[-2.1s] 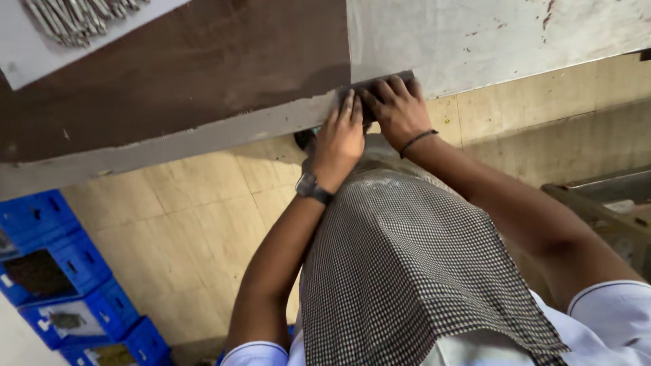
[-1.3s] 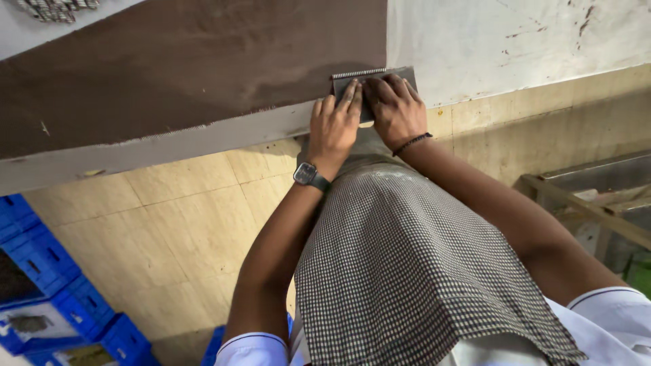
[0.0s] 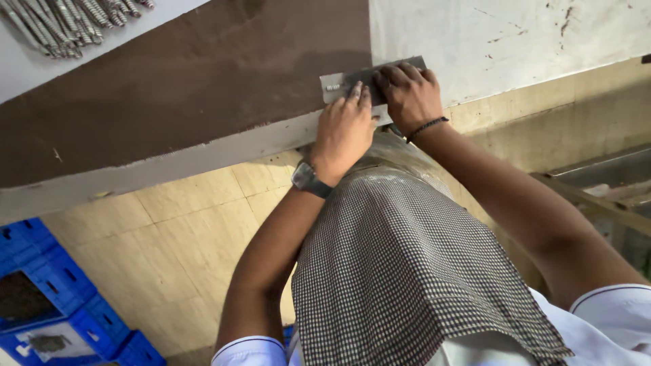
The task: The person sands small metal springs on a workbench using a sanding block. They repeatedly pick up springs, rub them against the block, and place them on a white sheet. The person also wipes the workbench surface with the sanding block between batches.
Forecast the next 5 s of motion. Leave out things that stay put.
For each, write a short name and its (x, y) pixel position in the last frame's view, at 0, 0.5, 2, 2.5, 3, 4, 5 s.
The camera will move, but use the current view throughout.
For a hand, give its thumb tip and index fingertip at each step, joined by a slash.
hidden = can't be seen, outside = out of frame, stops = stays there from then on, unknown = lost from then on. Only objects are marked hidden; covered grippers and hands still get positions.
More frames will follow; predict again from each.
dark flat metal scraper: (378, 80) (361, 80) (368, 62) (363, 51) (372, 64) (364, 49) (372, 27)
left hand: (371, 116)/(363, 88) (342, 101)/(346, 77) (347, 86)/(349, 61) (343, 73)/(349, 49) (347, 39)/(344, 28) (344, 64)/(349, 38) (352, 49)/(355, 19)
right hand: (387, 90)/(379, 76) (365, 91)/(355, 71) (370, 77)/(360, 58) (368, 61)/(360, 42) (385, 70)/(370, 53) (371, 50)/(357, 27) (376, 35)/(366, 18)

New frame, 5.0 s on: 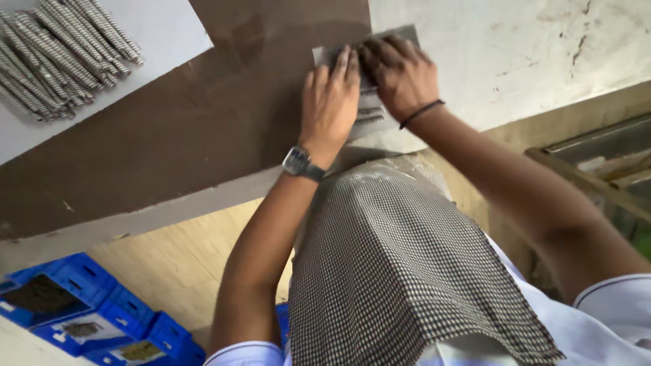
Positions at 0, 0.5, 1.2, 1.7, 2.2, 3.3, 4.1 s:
dark flat metal scraper: (369, 57) (353, 29) (385, 17) (351, 7) outside outside outside
striped spring-like roll: hidden hidden hidden outside outside (345, 13) (345, 13)
left hand: (349, 81)/(351, 49) (322, 50)/(330, 16) (361, 62)/(360, 21) (330, 33)/(333, 3) outside outside outside
right hand: (374, 64)/(363, 46) (366, 35)/(349, 16) (395, 21)/(388, 14) (357, 13)/outside (372, 6)/outside outside outside

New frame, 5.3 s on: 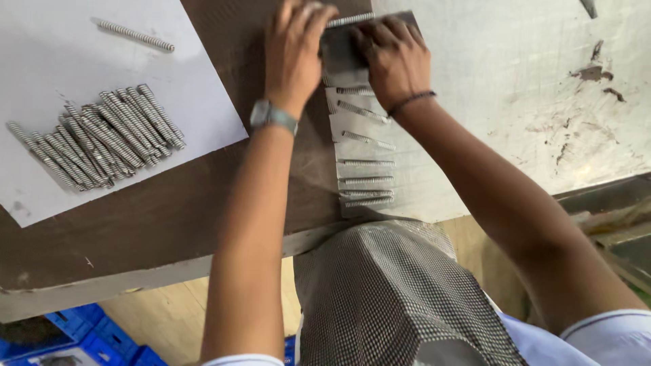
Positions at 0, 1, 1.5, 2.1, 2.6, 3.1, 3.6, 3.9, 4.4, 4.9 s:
dark flat metal scraper: (366, 43) (353, 13) (411, 48) (389, 7) outside outside outside outside outside outside
left hand: (312, 40)/(329, 13) (326, 33)/(333, 6) (334, 16)/outside (375, 45)/outside (329, 25)/outside outside (371, 22)/outside (336, 1)/outside outside outside
right hand: (366, 40)/(355, 30) (358, 14)/(345, 0) (436, 57)/(412, 38) (400, 5)/(390, 1) outside outside outside outside outside outside

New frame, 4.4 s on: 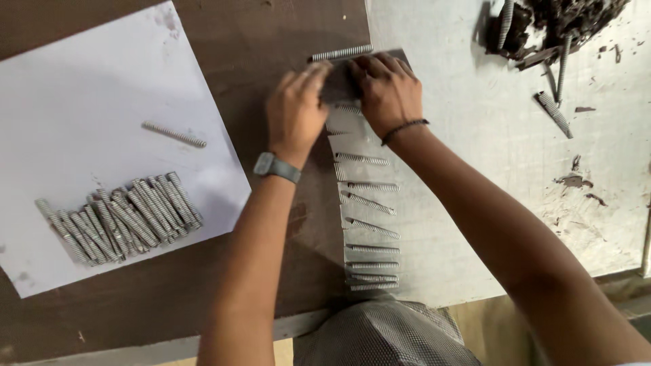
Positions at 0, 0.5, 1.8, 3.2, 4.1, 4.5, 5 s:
dark flat metal scraper: (361, 78) (401, 84) (398, 57) (387, 18) outside outside outside
left hand: (325, 81)/(329, 56) (353, 77)/(347, 56) (350, 54)/(344, 34) (359, 57)/(355, 16) outside (339, 13)/outside outside
right hand: (364, 75)/(352, 62) (415, 81)/(403, 74) (404, 56)/(395, 46) (386, 19)/(379, 10) outside outside outside

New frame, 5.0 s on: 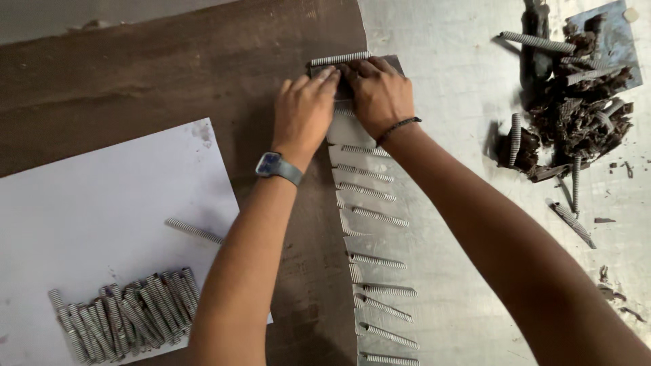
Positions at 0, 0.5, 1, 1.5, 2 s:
dark flat metal scraper: (356, 78) (381, 118) (438, 144) (377, 73) (349, 59)
striped spring-like roll: (340, 58) (357, 63) (359, 65) hidden hidden
left hand: (328, 94)/(335, 69) (345, 62)/(341, 51) (360, 75)/(353, 51) (361, 97)/(357, 71) (328, 70)/(331, 52)
right hand: (354, 88)/(347, 70) (399, 117)/(385, 108) (461, 155)/(444, 132) (382, 77)/(371, 65) (353, 69)/(343, 51)

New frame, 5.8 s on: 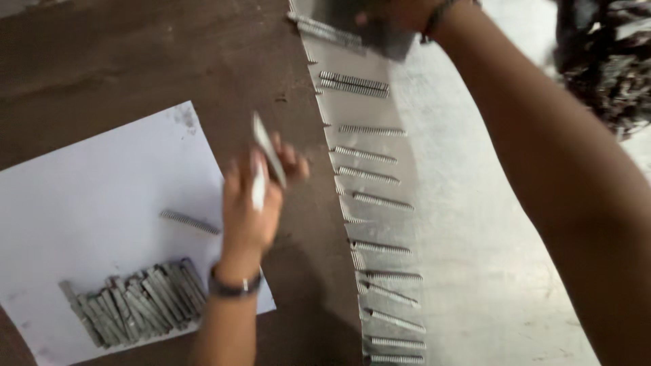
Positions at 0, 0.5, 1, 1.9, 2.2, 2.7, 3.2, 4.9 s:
dark flat metal scraper: hidden (395, 186) (391, 291) outside outside (441, 342) outside hidden
bunch of striped spring-like rolls: hidden (369, 204) (382, 327) outside outside (58, 322) outside hidden
left hand: (254, 158)/(276, 146) outside outside/(353, 359) (305, 337)/(301, 311) (172, 342)/(157, 301) (72, 283)/(67, 278) (182, 350)/(173, 332) unknown

